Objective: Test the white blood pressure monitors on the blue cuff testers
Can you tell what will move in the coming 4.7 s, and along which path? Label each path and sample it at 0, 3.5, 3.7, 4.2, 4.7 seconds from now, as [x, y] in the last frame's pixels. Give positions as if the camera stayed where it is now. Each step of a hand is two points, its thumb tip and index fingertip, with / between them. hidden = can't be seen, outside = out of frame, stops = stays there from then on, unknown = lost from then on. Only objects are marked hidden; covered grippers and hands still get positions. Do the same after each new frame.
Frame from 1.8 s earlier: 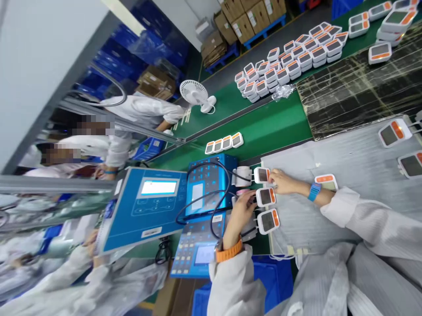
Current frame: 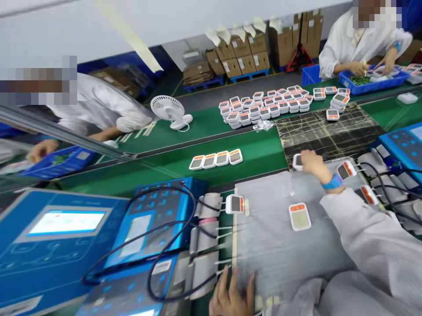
white and orange blood pressure monitor: hidden [295, 185] [302, 188] [285, 193] [247, 227]
right hand: [301, 171]/[299, 159] [296, 196]/[289, 183] [304, 198]/[297, 184] [284, 203]/[281, 191] [241, 224]/[244, 224]

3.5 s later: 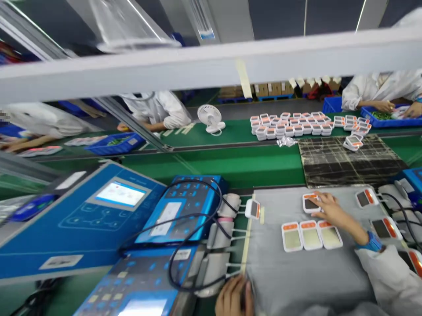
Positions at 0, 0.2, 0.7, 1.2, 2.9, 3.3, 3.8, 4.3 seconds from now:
white and orange blood pressure monitor: [312, 202] [320, 207] [302, 208] [265, 234] hidden [251, 236] [250, 237] [253, 235]
right hand: [312, 213]/[307, 199] [320, 218]/[314, 202] [301, 218]/[298, 205] [260, 228]/[261, 230] unknown

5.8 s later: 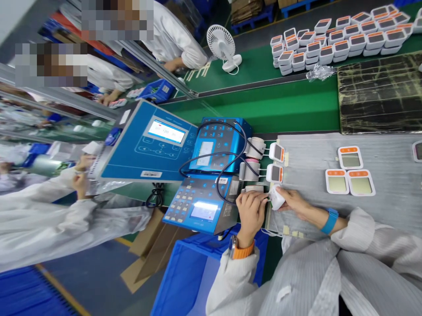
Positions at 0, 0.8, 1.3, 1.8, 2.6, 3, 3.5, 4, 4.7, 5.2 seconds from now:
white and orange blood pressure monitor: [418, 151] [418, 151] [418, 151] [418, 151] outside outside [419, 136] outside [363, 119] [298, 55]
white and orange blood pressure monitor: [276, 197] [274, 198] [269, 197] [271, 195] [267, 193] stops
left hand: [265, 198]/[269, 195] [269, 200]/[269, 203] [269, 206]/[267, 188] [280, 196]/[271, 181] outside outside [417, 150]/[421, 127] outside [360, 130]/[351, 103] [314, 113]/[314, 114]
right hand: [275, 187]/[272, 196] [268, 191]/[268, 197] [272, 237]/[271, 201] [353, 226]/[340, 211] outside outside outside outside [374, 122]/[367, 107] [302, 54]/[295, 45]

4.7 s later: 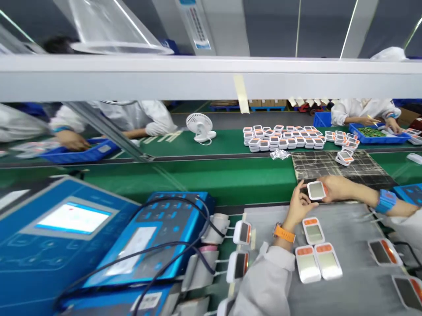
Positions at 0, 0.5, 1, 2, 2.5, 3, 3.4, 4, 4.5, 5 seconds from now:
white and orange blood pressure monitor: [317, 190] [264, 143] [265, 143] hidden hidden hidden hidden hidden hidden hidden
white and orange blood pressure monitor: [313, 231] [313, 231] [313, 231] [313, 231] [320, 225] [355, 215] [357, 216] stops
left hand: [317, 205]/[306, 183] [281, 189]/[281, 189] [285, 193]/[285, 189] [289, 189]/[290, 191] [326, 235]/[318, 211] [361, 230]/[353, 206] [364, 231]/[352, 209] [365, 229]/[355, 208] [367, 230]/[359, 209] [368, 229]/[361, 207]
right hand: [325, 197]/[317, 186] [268, 146]/[263, 140] [262, 140]/[256, 142] [359, 228]/[344, 219] [330, 226]/[325, 216] [373, 219]/[364, 211] [362, 212]/[359, 213] [361, 210]/[358, 211] [366, 219]/[362, 220] [368, 218]/[362, 218]

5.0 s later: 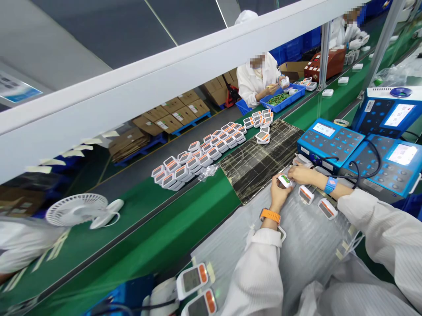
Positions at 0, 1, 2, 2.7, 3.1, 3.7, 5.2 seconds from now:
white and orange blood pressure monitor: [305, 194] [305, 194] [311, 193] [310, 201] [329, 206] [293, 215] [206, 190]
white and orange blood pressure monitor: [327, 208] [327, 208] [327, 208] [327, 208] [333, 201] [297, 213] [209, 189]
left hand: [293, 187]/[283, 174] [289, 231]/[273, 220] [317, 202]/[303, 187] [321, 210]/[304, 194] [339, 217]/[325, 197] [289, 223]/[288, 204] [214, 194]/[196, 192]
right hand: [292, 178]/[291, 180] [303, 179]/[300, 179] [313, 182]/[315, 186] [338, 198]/[332, 199] [336, 195]/[335, 200] [295, 215]/[289, 195] [198, 191]/[203, 191]

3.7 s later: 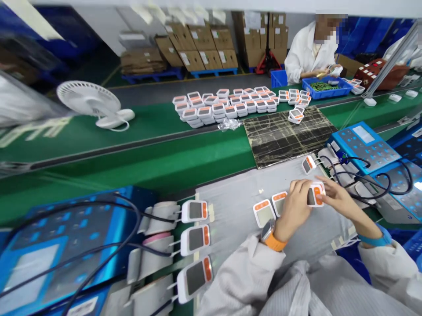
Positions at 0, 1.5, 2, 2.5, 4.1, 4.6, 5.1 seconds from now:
white and orange blood pressure monitor: [315, 195] [231, 139] [223, 112] [217, 94] hidden hidden hidden
white and orange blood pressure monitor: [319, 195] [234, 140] [226, 116] [221, 99] hidden hidden hidden
left hand: [307, 200]/[316, 184] [238, 147]/[223, 136] [233, 152]/[226, 142] [230, 153]/[224, 143] [224, 153]/[221, 145] unknown
right hand: [319, 196]/[314, 178] [224, 137]/[228, 139] unknown

